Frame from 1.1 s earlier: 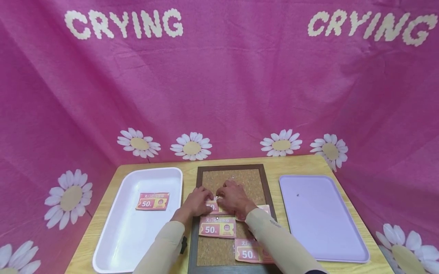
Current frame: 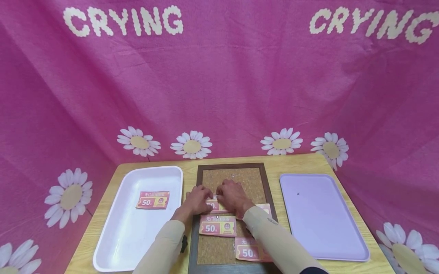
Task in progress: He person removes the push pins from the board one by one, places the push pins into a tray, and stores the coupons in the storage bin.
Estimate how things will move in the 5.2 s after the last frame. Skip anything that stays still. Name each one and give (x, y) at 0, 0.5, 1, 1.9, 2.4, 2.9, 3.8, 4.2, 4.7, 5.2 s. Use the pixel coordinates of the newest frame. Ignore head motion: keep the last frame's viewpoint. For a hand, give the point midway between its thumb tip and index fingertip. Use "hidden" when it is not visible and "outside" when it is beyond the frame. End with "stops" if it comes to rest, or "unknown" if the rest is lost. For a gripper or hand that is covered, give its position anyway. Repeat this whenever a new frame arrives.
pink and yellow 50 coupon: (218, 204) (219, 204) (219, 204) (218, 204) (218, 204) (218, 204) (218, 201) (217, 198) (214, 197) (213, 194)
left hand: (216, 200) (216, 201) (216, 201) (215, 201) (216, 200) (215, 199) (213, 194) (212, 192) (212, 189) (212, 186)
right hand: (220, 194) (221, 194) (222, 194) (222, 190) (222, 192) (224, 192) (227, 192) (229, 191) (232, 187) (237, 186)

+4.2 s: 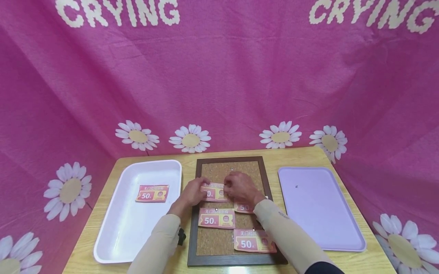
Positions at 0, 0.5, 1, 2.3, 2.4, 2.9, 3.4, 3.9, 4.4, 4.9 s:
pink and yellow 50 coupon: (215, 192) (213, 190) (212, 188) (200, 181) (198, 181) (191, 178) (179, 178) (172, 180) (168, 183) (164, 186)
left hand: (211, 186) (211, 183) (211, 180) (197, 174) (196, 174) (188, 172) (177, 173) (169, 174) (163, 178) (161, 182)
right hand: (228, 184) (231, 181) (236, 179) (244, 181) (245, 181) (249, 182) (254, 184) (256, 183) (259, 183) (261, 184)

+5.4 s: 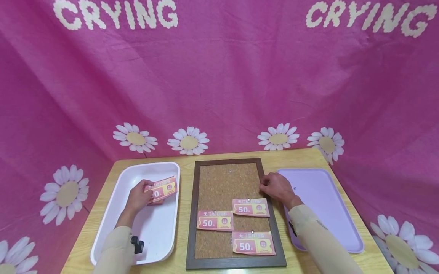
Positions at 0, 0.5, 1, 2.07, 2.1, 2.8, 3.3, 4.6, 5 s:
left hand: (158, 185) (157, 188) (156, 190) (154, 194) (154, 194) (151, 194) (153, 190) (164, 189) (167, 188)
right hand: (263, 185) (266, 185) (272, 185) (283, 186) (283, 186) (284, 186) (284, 186) (280, 185) (279, 184)

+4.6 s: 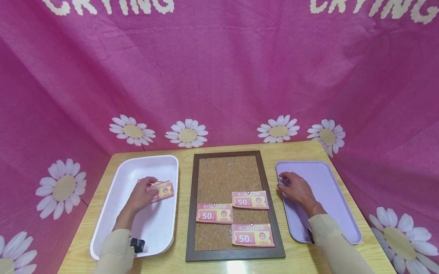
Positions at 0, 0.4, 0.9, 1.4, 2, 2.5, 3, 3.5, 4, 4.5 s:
left hand: (162, 183) (165, 182) (170, 182) (176, 180) (186, 179) (196, 179) (205, 182) (212, 185) (220, 190) (227, 193)
right hand: (279, 178) (279, 177) (277, 179) (272, 180) (267, 181) (263, 183) (260, 185) (258, 186) (255, 188) (253, 188)

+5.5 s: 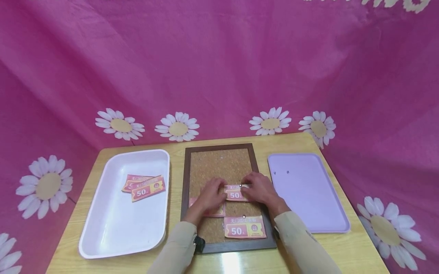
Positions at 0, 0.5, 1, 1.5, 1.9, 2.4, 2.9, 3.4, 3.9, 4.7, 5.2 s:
right hand: (244, 183) (243, 183) (243, 183) (243, 183) (243, 182) (244, 183) (244, 182) (248, 182) (248, 182) (248, 182) (254, 183)

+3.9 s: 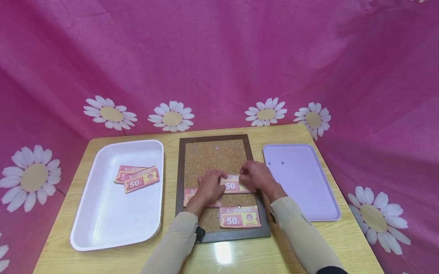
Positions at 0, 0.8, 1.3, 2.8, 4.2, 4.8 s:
pink and yellow 50 coupon: (237, 184) (235, 183) (229, 180) (197, 170) (174, 166) (164, 166)
left hand: (228, 180) (225, 176) (222, 174) (188, 166) (165, 164) (155, 163)
right hand: (243, 174) (244, 174) (249, 175) (266, 175) (273, 179) (275, 179)

